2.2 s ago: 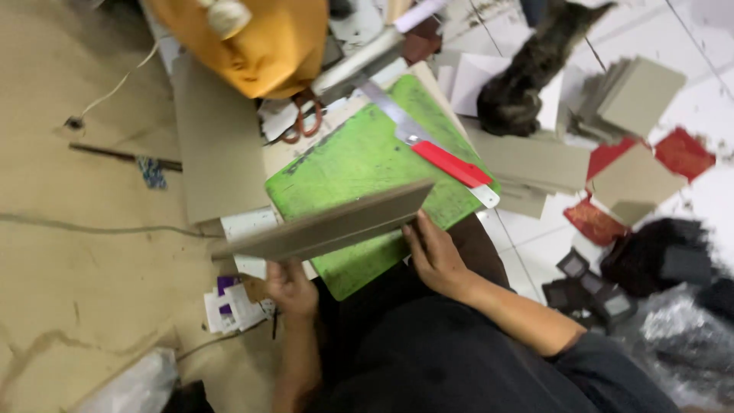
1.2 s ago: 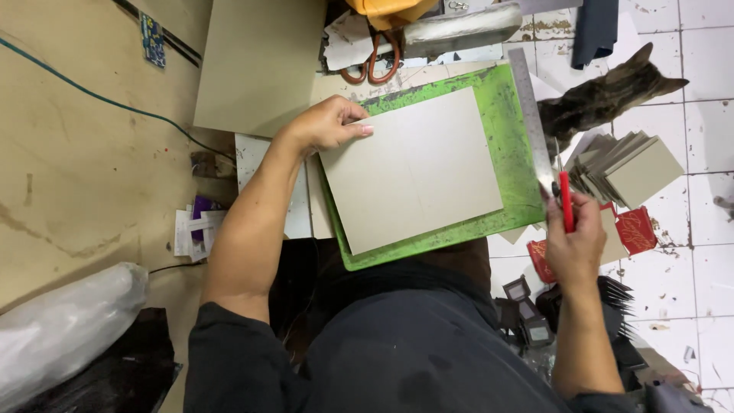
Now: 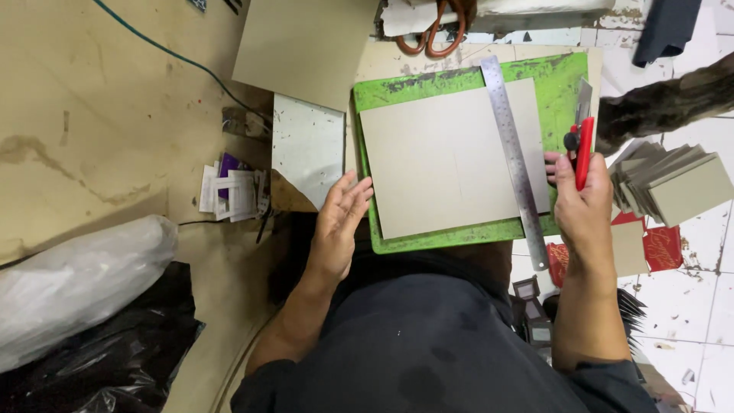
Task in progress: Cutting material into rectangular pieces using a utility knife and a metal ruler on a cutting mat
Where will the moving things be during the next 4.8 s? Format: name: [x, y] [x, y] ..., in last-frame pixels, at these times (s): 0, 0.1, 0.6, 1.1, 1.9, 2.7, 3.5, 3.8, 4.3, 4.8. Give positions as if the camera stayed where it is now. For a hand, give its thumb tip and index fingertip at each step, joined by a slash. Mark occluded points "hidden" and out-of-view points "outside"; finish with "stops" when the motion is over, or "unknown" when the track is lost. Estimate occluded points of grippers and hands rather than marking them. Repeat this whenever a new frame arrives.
metal ruler: [514, 163] [514, 163] [514, 163] [510, 145] [506, 157] [510, 160] [493, 167] [443, 168] [445, 164] [446, 162]
red utility knife: [584, 145] [585, 147] [574, 148] [521, 206] [458, 230] [547, 232] [498, 249] [449, 247] [451, 245] [454, 244]
left hand: [361, 198]/[355, 172] [361, 198]/[356, 173] [365, 200]/[356, 175] [371, 133]/[357, 104] [374, 129]/[368, 104] [364, 194]/[352, 165] [434, 178]/[434, 119] [436, 178]/[428, 110] stops
right hand: [560, 156]/[560, 156] [561, 157]/[561, 155] [551, 156]/[558, 163] [498, 209]/[507, 209] [456, 231]/[469, 227] [520, 240]/[552, 239] [491, 259]/[510, 222] [449, 257]/[466, 219] [451, 254]/[464, 216] [453, 252]/[466, 213]

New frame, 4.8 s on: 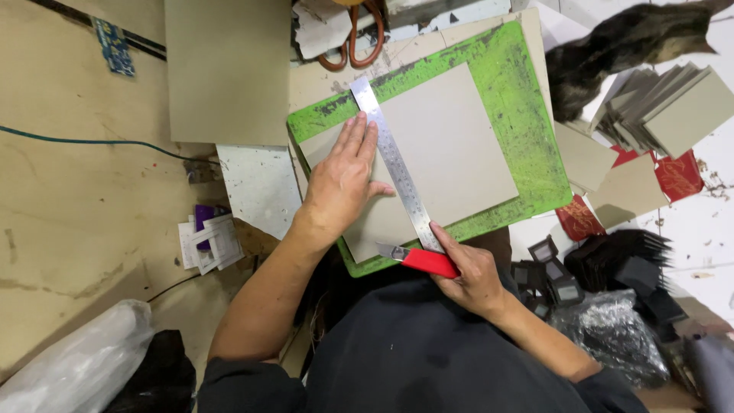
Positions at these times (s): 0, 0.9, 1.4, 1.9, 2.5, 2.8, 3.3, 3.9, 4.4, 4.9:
red utility knife: [427, 260] [428, 259] [477, 205] [401, 136] [424, 190] [458, 262] [513, 53] [482, 43] [574, 26] outside
left hand: [391, 194]/[374, 126] [402, 199]/[376, 125] [413, 206]/[379, 128] [406, 208]/[378, 129] [410, 210]/[379, 130] [421, 204]/[380, 122] [413, 214]/[379, 131] [415, 213]/[379, 129] stops
right hand: [429, 266]/[432, 225] [431, 261]/[434, 224] [471, 221]/[476, 181] [400, 186]/[411, 128] [439, 237]/[426, 185] [483, 320]/[468, 265] [504, 79]/[512, 39] [481, 59]/[474, 41] outside outside

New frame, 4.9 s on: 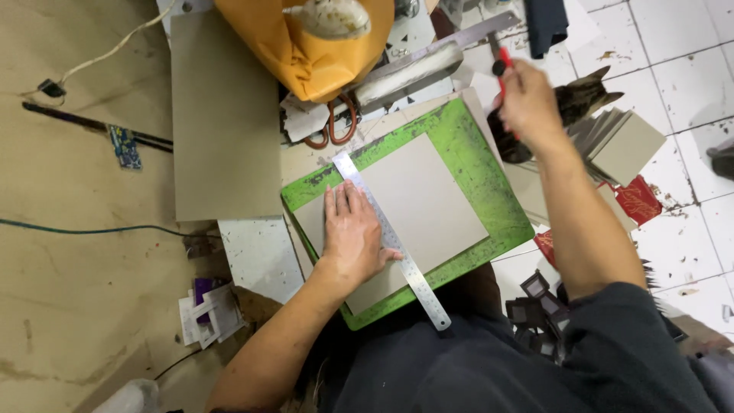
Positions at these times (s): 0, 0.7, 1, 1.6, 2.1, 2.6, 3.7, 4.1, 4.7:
red utility knife: [506, 71] [405, 206] [380, 192] [404, 238] [448, 305] [381, 196] [447, 306] [398, 217] [378, 202]
right hand: [503, 82]/[489, 75] [419, 227]/[405, 194] [401, 226]/[384, 189] [422, 277]/[403, 234] [477, 355]/[456, 305] [403, 230]/[385, 192] [482, 363]/[456, 307] [419, 259]/[400, 214] [391, 258]/[385, 199]

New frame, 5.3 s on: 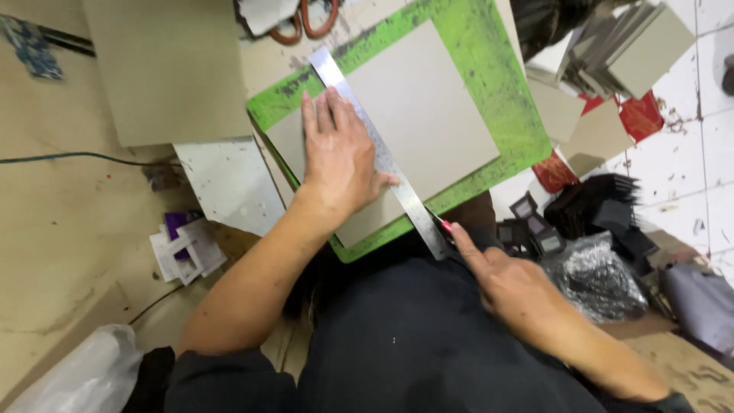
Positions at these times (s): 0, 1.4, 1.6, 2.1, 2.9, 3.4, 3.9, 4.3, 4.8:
red utility knife: [447, 228] [460, 197] [434, 151] [364, 97] [444, 232] [379, 112] [372, 120] [446, 236] [373, 105]
right hand: [486, 282]/[456, 224] [486, 249]/[460, 194] [453, 189]/[435, 145] [383, 146]/[371, 95] [476, 288]/[453, 233] [391, 171]/[387, 107] [390, 187]/[380, 120] [476, 290]/[455, 237] [399, 150]/[379, 102]

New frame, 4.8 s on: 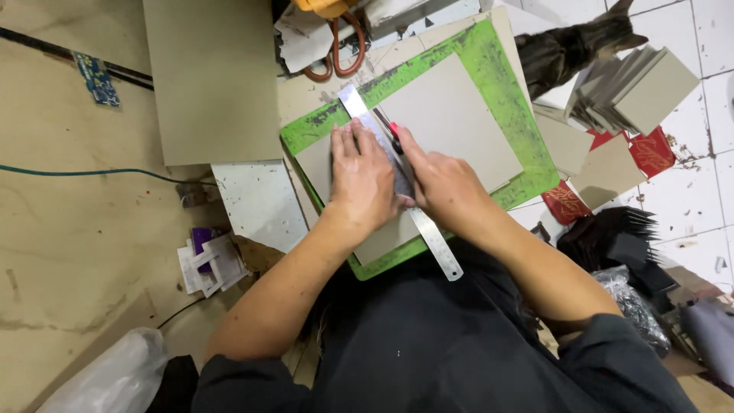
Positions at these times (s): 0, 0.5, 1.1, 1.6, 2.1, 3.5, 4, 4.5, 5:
red utility knife: [395, 133] [408, 165] [458, 197] [384, 130] [458, 254] [459, 256] [385, 124] [433, 214] [441, 182]
right hand: [417, 174]/[401, 130] [424, 211]/[410, 162] [477, 244]/[457, 193] [396, 190]/[388, 128] [487, 302]/[465, 253] [493, 306]/[468, 256] [412, 167]/[391, 122] [459, 260]/[437, 210] [468, 234]/[447, 175]

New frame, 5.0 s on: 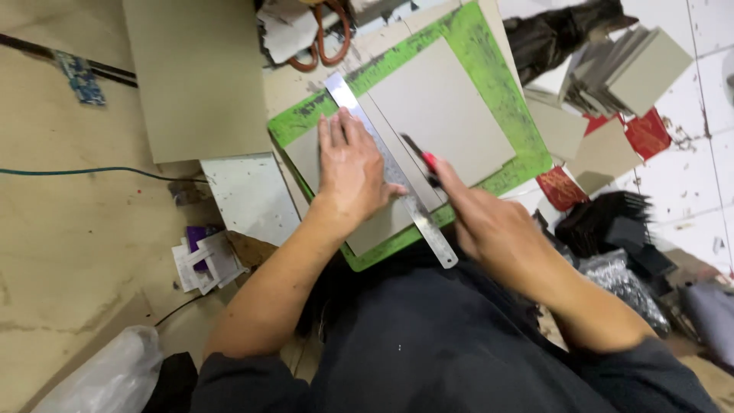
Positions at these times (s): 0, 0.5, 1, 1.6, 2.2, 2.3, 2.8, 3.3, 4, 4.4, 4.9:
narrow grey cardboard pieces: hidden hidden hidden hidden hidden hidden hidden hidden [367, 199] [428, 140] [438, 143]
metal ruler: [391, 170] [391, 170] [391, 170] [391, 170] [391, 170] [391, 170] [391, 170] [391, 170] [477, 97] [504, 94] [501, 101]
red utility knife: [430, 164] [371, 116] [451, 237] [371, 107] [431, 209] [446, 231] [384, 123] [419, 187] [525, 173] [561, 146] [558, 143]
left hand: [407, 193]/[356, 120] [400, 198]/[356, 123] [406, 193]/[358, 124] [401, 198]/[356, 124] [405, 197]/[359, 126] [406, 195]/[360, 126] [403, 199]/[358, 125] [403, 197]/[358, 123] [359, 184]/[316, 136] [402, 95]/[385, 90] [432, 117]/[389, 89]
right hand: [459, 216]/[435, 157] [397, 168]/[372, 117] [483, 287]/[458, 237] [399, 155]/[376, 105] [463, 260]/[439, 211] [479, 280]/[453, 230] [413, 172]/[390, 121] [444, 236]/[421, 186] [500, 190]/[522, 147] [535, 160]/[570, 113] [533, 154]/[557, 116]

